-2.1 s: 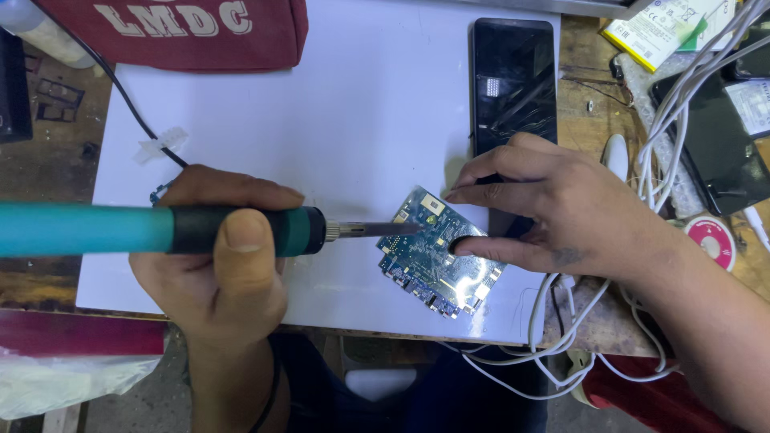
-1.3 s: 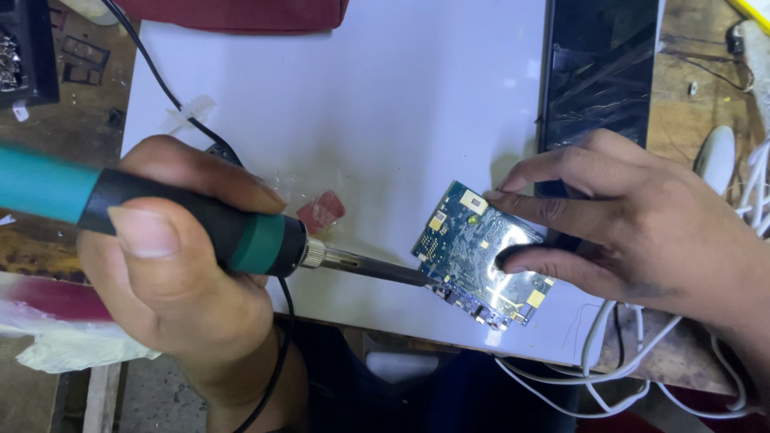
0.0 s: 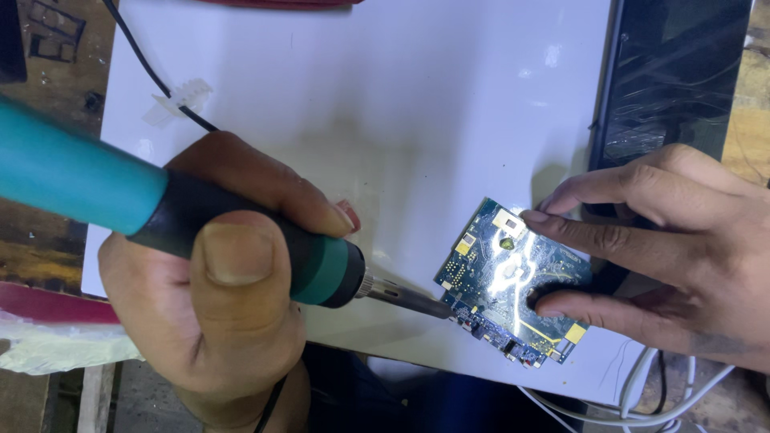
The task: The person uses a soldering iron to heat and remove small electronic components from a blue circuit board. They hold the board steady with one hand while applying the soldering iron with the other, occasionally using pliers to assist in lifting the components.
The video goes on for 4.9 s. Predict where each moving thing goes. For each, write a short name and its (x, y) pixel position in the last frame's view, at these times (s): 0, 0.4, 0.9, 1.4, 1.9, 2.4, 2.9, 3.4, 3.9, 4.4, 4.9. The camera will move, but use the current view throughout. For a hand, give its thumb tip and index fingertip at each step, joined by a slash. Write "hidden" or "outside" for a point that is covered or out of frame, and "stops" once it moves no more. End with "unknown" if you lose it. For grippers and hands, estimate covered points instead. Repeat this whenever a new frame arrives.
teal and black soldering iron: (320, 271) (304, 261) (319, 265) (310, 260) (305, 265) (250, 263) (302, 257) (289, 256) (307, 283) (328, 283) (304, 289)
large blue circuit board: (515, 285) (512, 285) (512, 285) (512, 286) (510, 287) (506, 290) (501, 301) (500, 303) (505, 308) (508, 306) (506, 300)
left hand: (246, 216)/(306, 239) (217, 230)/(295, 227) (237, 231)/(308, 233) (223, 207)/(303, 233) (220, 233)/(294, 239) (173, 226)/(208, 213) (212, 202)/(241, 192) (201, 212)/(246, 204) (254, 241)/(286, 243) (286, 234)/(305, 263) (249, 246)/(295, 250)
right hand: (556, 315)/(542, 227) (554, 314)/(538, 225) (553, 317)/(539, 229) (552, 316)/(539, 229) (553, 310)/(535, 230) (548, 391)/(512, 225) (549, 381)/(513, 224) (549, 387)/(511, 228) (551, 385)/(520, 236) (553, 396)/(522, 234) (543, 368)/(523, 230)

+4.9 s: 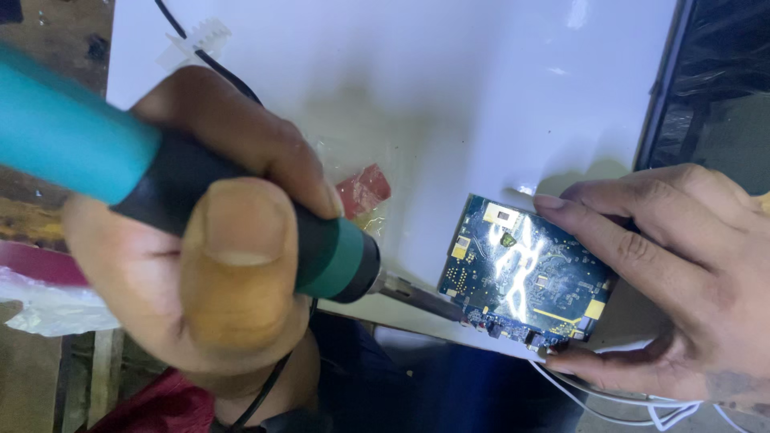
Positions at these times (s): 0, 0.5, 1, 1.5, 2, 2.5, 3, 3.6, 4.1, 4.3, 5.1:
teal and black soldering iron: (336, 259) (357, 247) (357, 242) (363, 244) (361, 238) (336, 203) (328, 213) (344, 208) (312, 219) (332, 226) (348, 231)
left hand: (279, 203)/(317, 213) (291, 192)/(322, 213) (304, 171)/(330, 211) (309, 182)/(334, 218) (315, 144)/(332, 202) (258, 101)/(317, 175) (201, 153)/(284, 173) (226, 104)/(298, 166) (212, 144)/(284, 191) (261, 131)/(309, 194) (293, 142)/(317, 194)
right hand: (560, 346)/(555, 203) (566, 346)/(565, 198) (562, 351)/(565, 198) (561, 349)/(569, 197) (559, 352)/(567, 196) (564, 351)/(568, 195) (567, 358)/(593, 161) (564, 367)/(620, 155) (565, 369)/(565, 190) (565, 363)/(562, 206) (559, 362)/(560, 215)

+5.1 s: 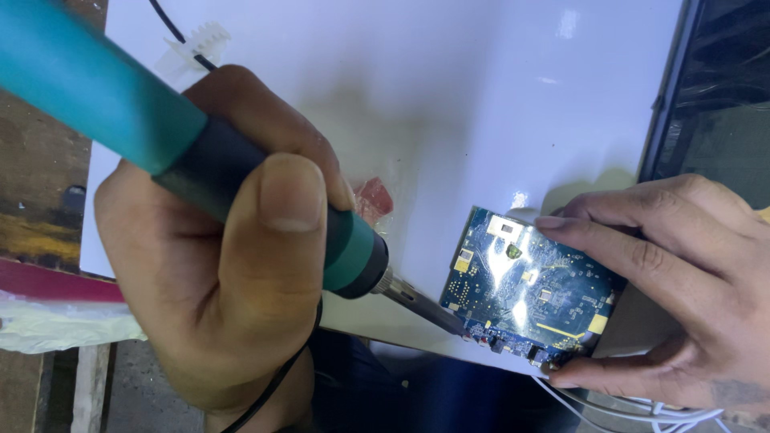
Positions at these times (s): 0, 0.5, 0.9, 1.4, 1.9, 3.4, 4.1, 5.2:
teal and black soldering iron: (349, 251) (351, 228) (343, 233) (354, 240) (364, 262) (349, 231) (325, 204) (336, 226)
left hand: (294, 167)/(318, 213) (306, 153)/(328, 198) (281, 137)/(318, 197) (310, 161)/(333, 207) (317, 194)/(328, 230) (304, 122)/(327, 193) (219, 156)/(292, 181) (270, 144)/(311, 189)
right hand: (560, 373)/(560, 226) (558, 374)/(566, 226) (564, 373)/(567, 218) (564, 371)/(570, 217) (562, 369)/(574, 216) (557, 359)/(564, 209) (557, 359)/(666, 172) (559, 359)/(647, 161)

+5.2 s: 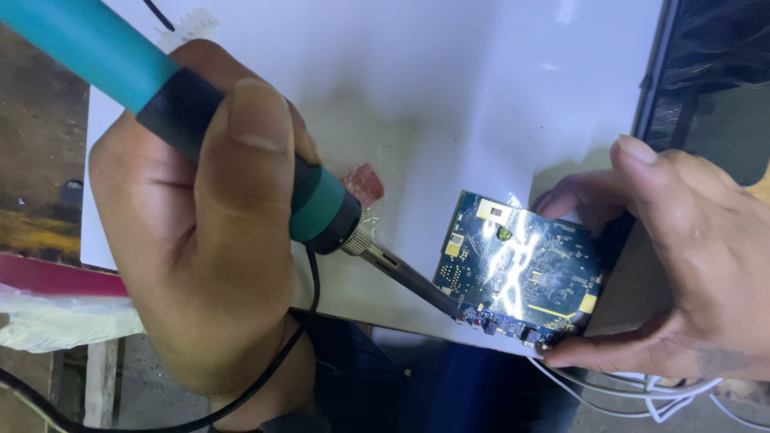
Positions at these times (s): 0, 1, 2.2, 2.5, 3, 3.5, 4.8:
teal and black soldering iron: (318, 207) (335, 209) (340, 200) (336, 184) (321, 183) (330, 195) (169, 150)
left hand: (248, 124)/(293, 172) (289, 112)/(308, 177) (294, 94)/(313, 153) (288, 85)/(311, 162) (260, 78)/(295, 167) (274, 75)/(304, 147) (3, 123)/(178, 169)
right hand: (548, 342)/(622, 139) (544, 348)/(607, 139) (546, 345)/(609, 136) (550, 346)/(609, 141) (543, 341)/(604, 139) (548, 344)/(596, 143) (573, 353)/(626, 153)

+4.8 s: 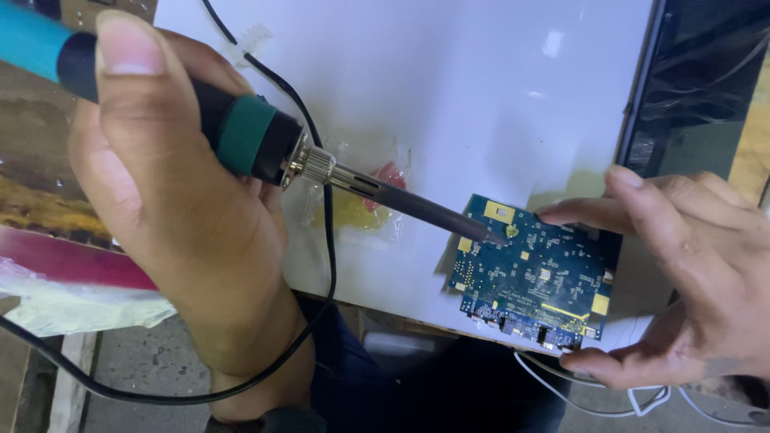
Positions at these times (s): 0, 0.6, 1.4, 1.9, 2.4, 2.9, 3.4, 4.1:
teal and black soldering iron: (245, 136) (232, 138) (210, 130) (83, 122) (92, 125) (87, 115) (94, 109) (105, 127)
large blue circuit board: (532, 274) (518, 269) (507, 271) (507, 271) (518, 258) (520, 274) (630, 311) (563, 302)
small yellow rosin chunk: (511, 231) (511, 231) (500, 248) (463, 261) (424, 275) stops
left hand: (132, 98)/(243, 155) (55, 88)/(215, 142) outside/(177, 122) outside/(145, 118) outside/(114, 117) outside/(105, 113) outside/(111, 110) outside/(97, 112)
right hand: (564, 346)/(614, 166) (545, 272)/(538, 217) (516, 266)/(523, 236) (469, 313)/(460, 281) (530, 350)/(533, 233) (550, 344)/(549, 280) (669, 338)/(669, 299) (633, 382)/(634, 311)

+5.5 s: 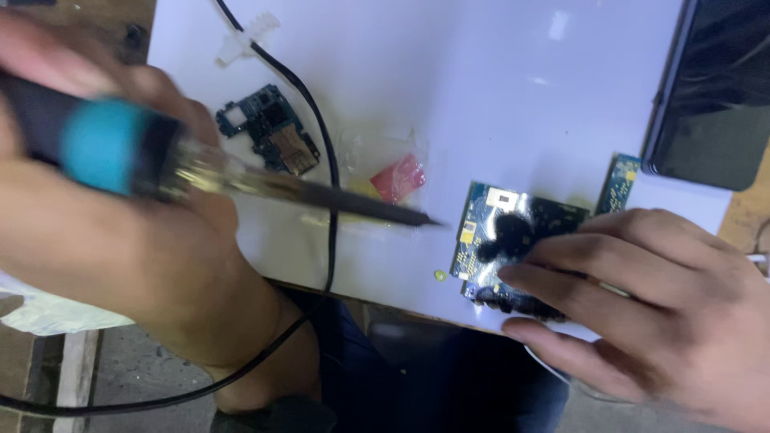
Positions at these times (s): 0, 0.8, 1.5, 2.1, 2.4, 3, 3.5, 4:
teal and black soldering iron: (102, 147) (28, 93) (70, 120) (61, 123) (162, 145) (201, 143) (335, 187) (375, 193)
large blue circuit board: (523, 247) (507, 249) stops
small yellow rosin chunk: (439, 275) (439, 275) (439, 275) (439, 275) (439, 275) (475, 263) (473, 271) (473, 271)
left hand: outside/(110, 91) outside/(98, 113) outside/(121, 116) outside/(114, 110) outside/(128, 119) (86, 61)/(203, 113) (259, 90)/(290, 150) (328, 133)/(314, 188)
right hand: (525, 324)/(525, 273) (506, 314)/(516, 285) (516, 243)/(509, 201) (534, 273)/(504, 241) (531, 282)/(508, 252) (540, 278)/(490, 262) (529, 274)/(496, 250) (524, 262)/(505, 239)

